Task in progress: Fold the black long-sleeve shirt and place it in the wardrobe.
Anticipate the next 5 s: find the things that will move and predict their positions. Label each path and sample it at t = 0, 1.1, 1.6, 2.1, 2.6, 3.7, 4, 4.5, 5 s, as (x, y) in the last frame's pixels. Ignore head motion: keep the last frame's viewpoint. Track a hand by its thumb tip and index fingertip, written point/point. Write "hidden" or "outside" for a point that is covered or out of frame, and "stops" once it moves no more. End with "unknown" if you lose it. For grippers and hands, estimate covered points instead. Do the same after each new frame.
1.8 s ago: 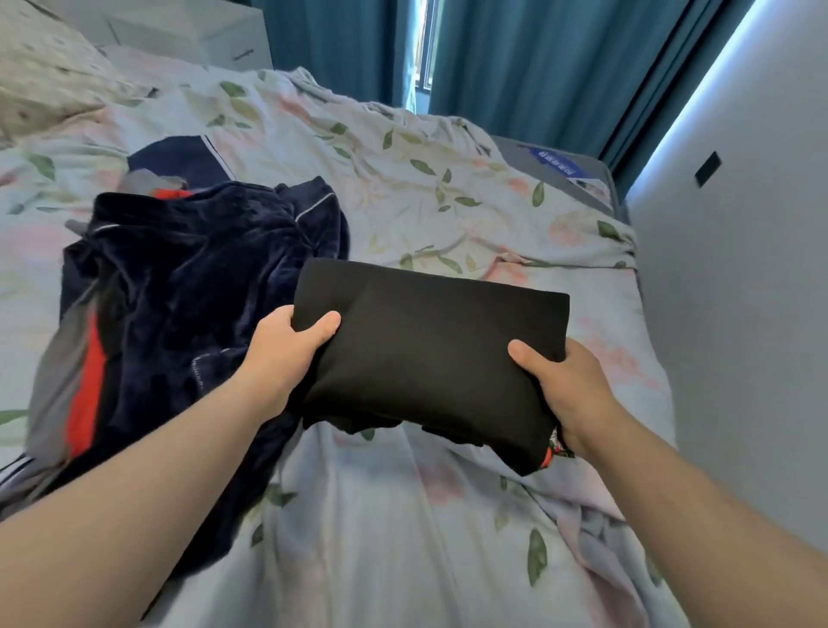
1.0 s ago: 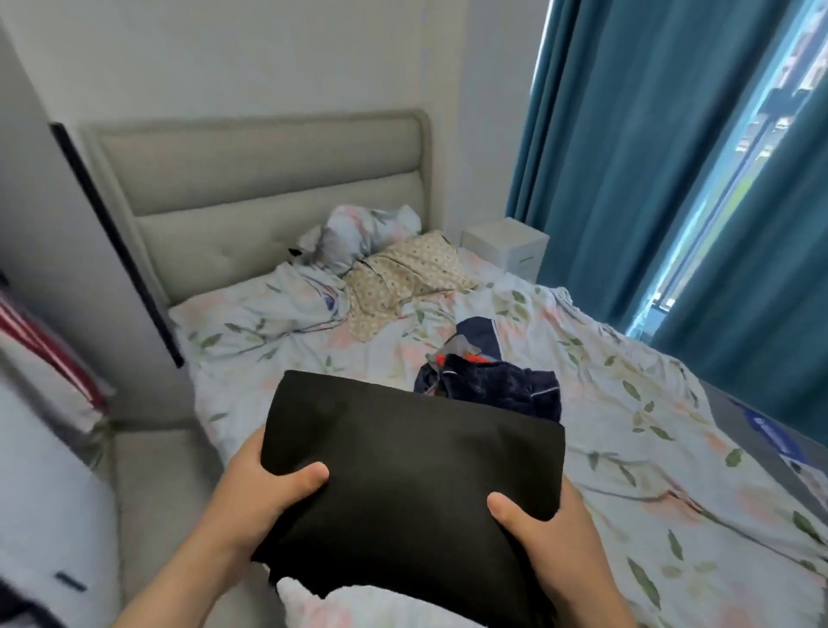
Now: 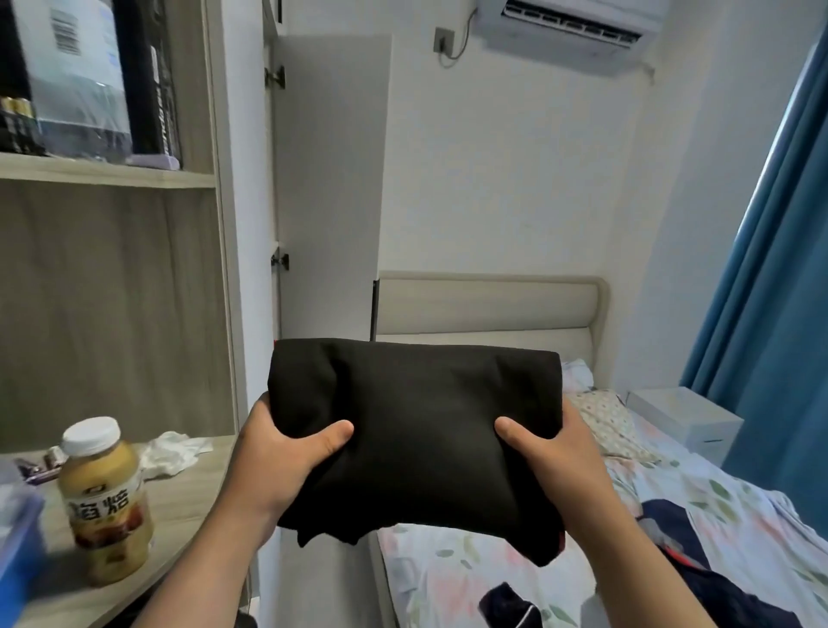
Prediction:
folded black long-sleeve shirt: (418, 438) (401, 315) (371, 263) (341, 236) (329, 217) (299, 190) (281, 186) (255, 201) (276, 203)
left hand: (348, 428)/(309, 388) (363, 314)/(325, 297) (338, 267)/(301, 252) (309, 245)/(275, 234) (285, 230)/(262, 230) (240, 192)/(212, 191) (221, 176)/(189, 178) (182, 212)/(153, 228) (240, 210)/(197, 212)
right hand: (495, 420)/(519, 389) (440, 313)/(452, 291) (401, 264)/(413, 245) (364, 239)/(374, 222) (338, 227)/(346, 212) (258, 200)/(262, 188) (240, 191)/(244, 181) (215, 211)/(212, 204) (221, 224)/(215, 232)

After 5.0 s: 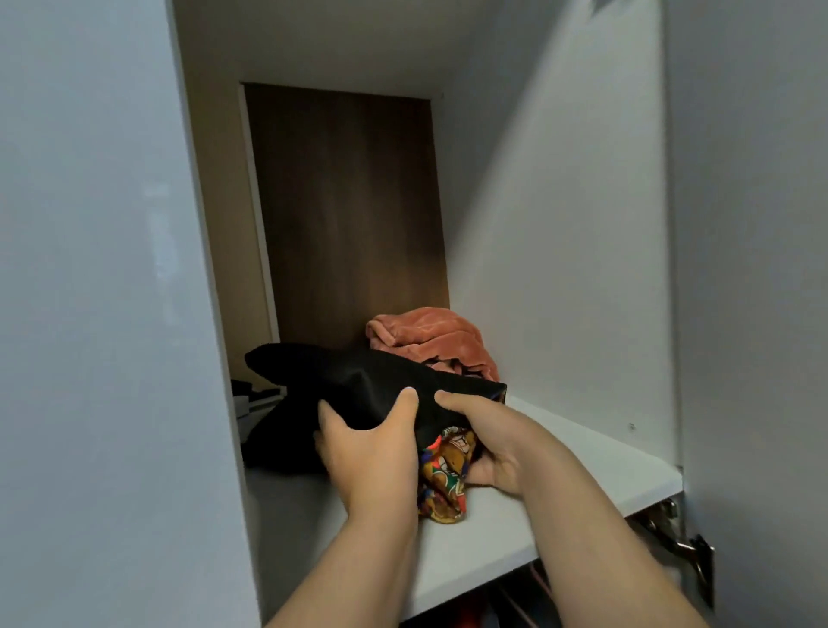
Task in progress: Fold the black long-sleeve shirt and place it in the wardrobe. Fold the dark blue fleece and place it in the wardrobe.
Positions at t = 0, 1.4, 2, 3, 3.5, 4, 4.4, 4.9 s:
folded black long-sleeve shirt: (365, 395) (333, 420) (328, 366) (318, 395) (318, 395) hidden hidden hidden
left hand: (408, 384)/(336, 381) (353, 437)/(275, 439) (342, 406)/(288, 410) (472, 418)/(453, 390) (536, 518)/(520, 454) unknown
right hand: (428, 403)/(426, 418) (385, 434)/(393, 385) (376, 410)/(389, 381) (515, 411)/(518, 368) (599, 482)/(607, 423) unknown

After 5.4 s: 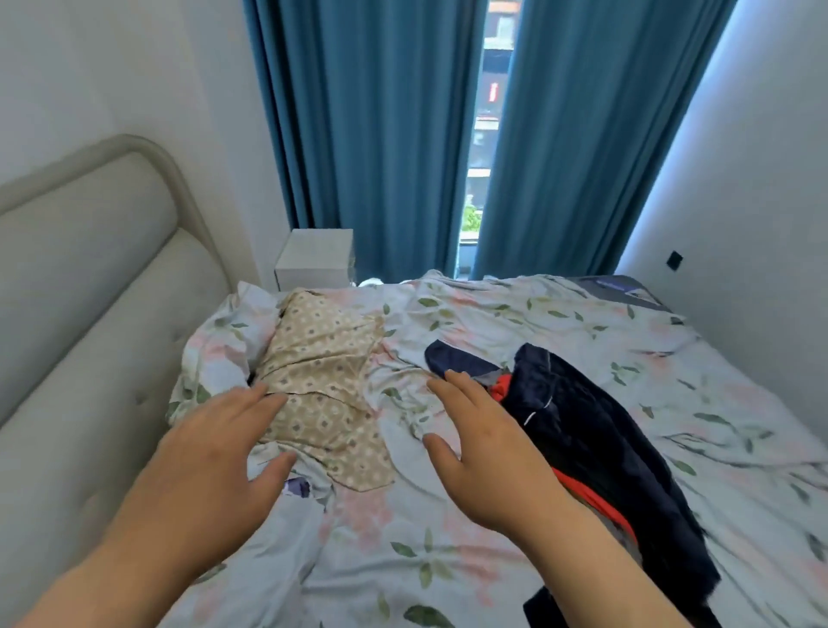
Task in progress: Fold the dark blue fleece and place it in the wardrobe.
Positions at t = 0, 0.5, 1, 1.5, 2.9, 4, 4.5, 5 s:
dark blue fleece top: (608, 460) (608, 460) (608, 460) (608, 460) (594, 441) (453, 453) (468, 478) (464, 468)
left hand: (289, 455)/(275, 408) (393, 456)/(392, 408) (497, 464)/(489, 421) (561, 431)/(549, 400) (545, 427)/(538, 431) (416, 472)/(406, 463) (557, 486)/(584, 508) (546, 462)/(544, 453)
right hand: (423, 429)/(428, 370) (546, 542)/(573, 477) (624, 523)/(639, 470) (689, 486)/(694, 441) (634, 505)/(636, 506) (465, 503)/(461, 519) (483, 539)/(479, 542) (523, 549)/(527, 549)

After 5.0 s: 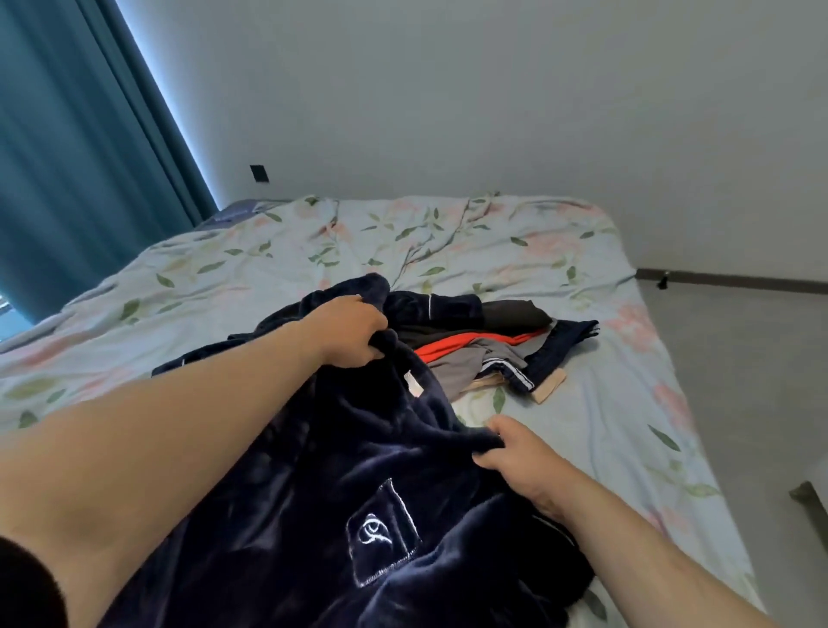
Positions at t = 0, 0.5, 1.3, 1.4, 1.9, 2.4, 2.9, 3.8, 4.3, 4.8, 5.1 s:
dark blue fleece top: (310, 499) (275, 425) outside outside (347, 493) (352, 442) (358, 429) (345, 478) (331, 507) (339, 495) (338, 520)
left hand: (382, 353)/(369, 346) (98, 52)/(59, 50) unknown
right hand: (476, 459)/(479, 452) (543, 219)/(537, 227) unknown

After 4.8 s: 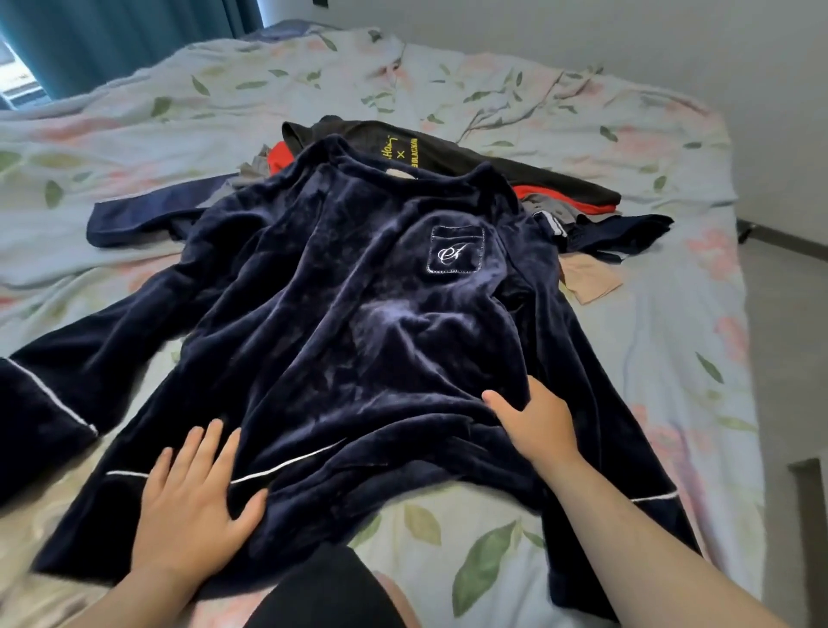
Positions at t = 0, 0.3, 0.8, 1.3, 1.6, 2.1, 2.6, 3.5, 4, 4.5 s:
dark blue fleece top: (356, 330) (352, 350) (347, 349) (353, 348) (348, 347) (359, 360) (353, 358) (375, 332) (439, 322) (396, 359)
left hand: (256, 498)/(230, 449) (258, 495)/(230, 449) (226, 465)/(218, 433) (220, 472)/(213, 437) (214, 469)/(210, 440) (158, 459)/(148, 449) (160, 456)/(150, 447) (546, 372)/(533, 341) (629, 312)/(584, 319) (451, 294)/(467, 280)
right hand: (486, 392)/(495, 393) (491, 440)/(502, 428) (503, 461)/(509, 450) (506, 462)/(509, 456) (506, 459)/(508, 458) (560, 472)/(552, 467) (549, 523)/(541, 473) (715, 457)/(704, 456) (650, 443)/(605, 404) (483, 514)/(465, 445)

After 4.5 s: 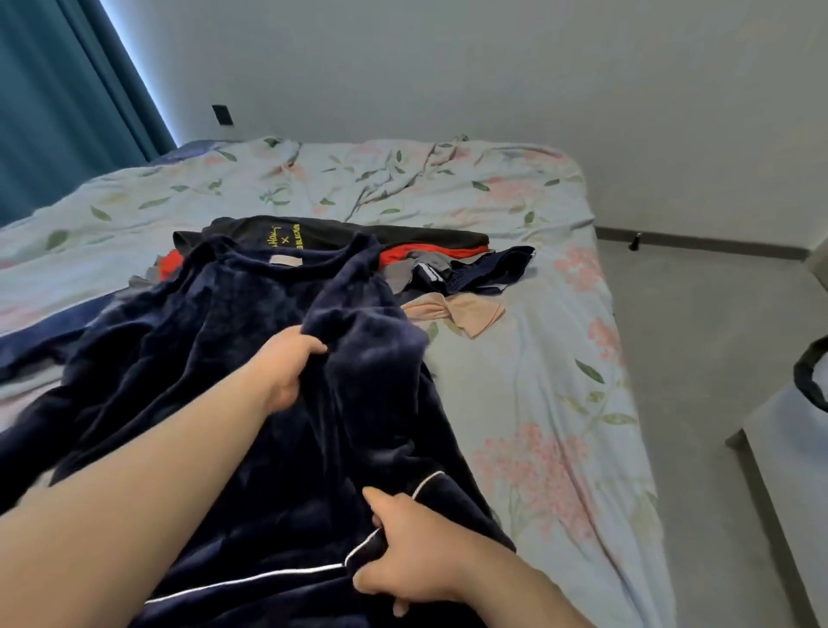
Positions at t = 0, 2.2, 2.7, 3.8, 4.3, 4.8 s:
dark blue fleece top: (265, 434) (249, 440) (260, 437) (266, 420) stops
left hand: (326, 356)/(340, 340) (91, 497)/(104, 457) (179, 520)/(180, 532) (197, 537)/(174, 512) (199, 546)/(174, 520) (198, 536)/(176, 513)
right hand: (359, 575)/(349, 505) (419, 468)/(449, 445) (412, 469)/(441, 449) stops

